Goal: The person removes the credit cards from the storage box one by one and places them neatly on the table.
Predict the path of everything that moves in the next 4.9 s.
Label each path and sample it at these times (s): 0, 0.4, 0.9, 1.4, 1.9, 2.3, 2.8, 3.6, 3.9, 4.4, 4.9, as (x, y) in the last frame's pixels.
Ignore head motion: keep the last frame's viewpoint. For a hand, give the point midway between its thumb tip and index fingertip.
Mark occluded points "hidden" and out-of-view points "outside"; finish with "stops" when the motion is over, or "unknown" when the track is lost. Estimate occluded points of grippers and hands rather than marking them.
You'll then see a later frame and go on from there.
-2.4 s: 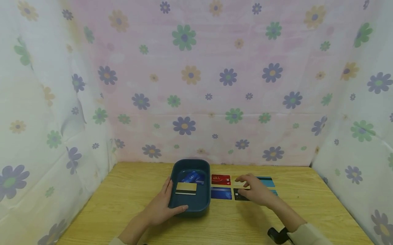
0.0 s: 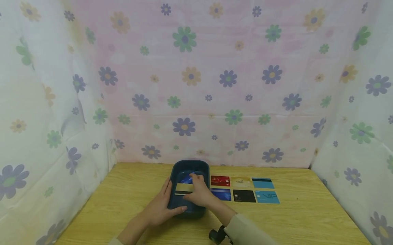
right hand: (182, 185) (184, 185) (186, 191) (186, 192) (185, 191) (185, 190) (185, 187) (185, 185) (185, 185) (185, 182) (187, 180)

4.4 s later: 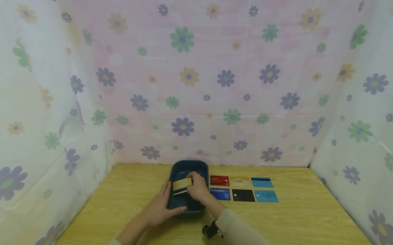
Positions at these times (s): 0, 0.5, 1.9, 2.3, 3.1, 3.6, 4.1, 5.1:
gold card with black stripe: (183, 186) (184, 185) (197, 185) (201, 185) (209, 184) (212, 184) (214, 185) (224, 188)
right hand: (184, 182) (186, 180) (198, 181) (202, 181) (210, 181) (214, 182) (216, 182) (226, 185)

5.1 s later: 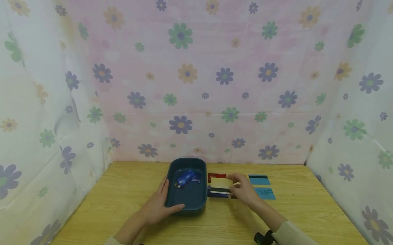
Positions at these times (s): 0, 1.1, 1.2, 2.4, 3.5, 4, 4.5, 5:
gold card with black stripe: (222, 186) (218, 205) (218, 205) (219, 206) (220, 208) stops
right hand: (224, 183) (221, 202) (221, 203) (218, 205) (218, 205) (219, 203) (219, 195) (216, 191)

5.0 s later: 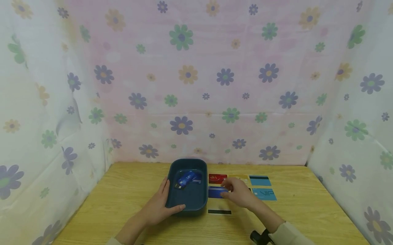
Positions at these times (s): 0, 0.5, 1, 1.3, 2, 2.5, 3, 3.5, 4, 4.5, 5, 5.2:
dark blue VIP card: (190, 178) (190, 178) (190, 178) (190, 178) (190, 178) (190, 178) (186, 179) (185, 180) stops
right hand: (216, 191) (208, 188) (197, 186) (191, 185) (182, 178) (183, 176) (183, 180) (184, 181) (185, 182) (186, 181) (185, 178) (184, 178)

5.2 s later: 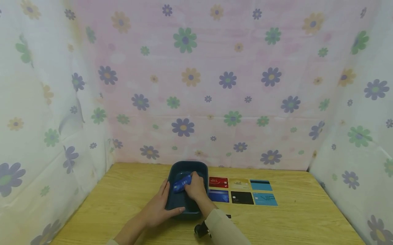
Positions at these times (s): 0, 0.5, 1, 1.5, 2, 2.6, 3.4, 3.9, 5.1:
dark blue VIP card: (184, 183) (184, 183) (183, 183) (183, 184) (182, 184) (184, 184) (189, 185) (193, 186) (201, 186)
right hand: (184, 180) (184, 180) (183, 180) (183, 179) (183, 179) (184, 178) (189, 181) (193, 181) (202, 181)

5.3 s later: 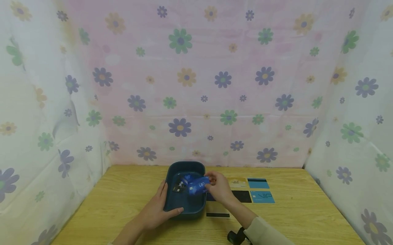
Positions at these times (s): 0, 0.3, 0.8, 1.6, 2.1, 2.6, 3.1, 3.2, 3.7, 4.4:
dark blue VIP card: (200, 185) (202, 185) (208, 185) (216, 184) (223, 189) (230, 193) (235, 197) (237, 198) (242, 201) (243, 210)
right hand: (201, 181) (203, 181) (208, 181) (219, 180) (225, 185) (231, 189) (236, 192) (238, 193) (242, 197) (244, 206)

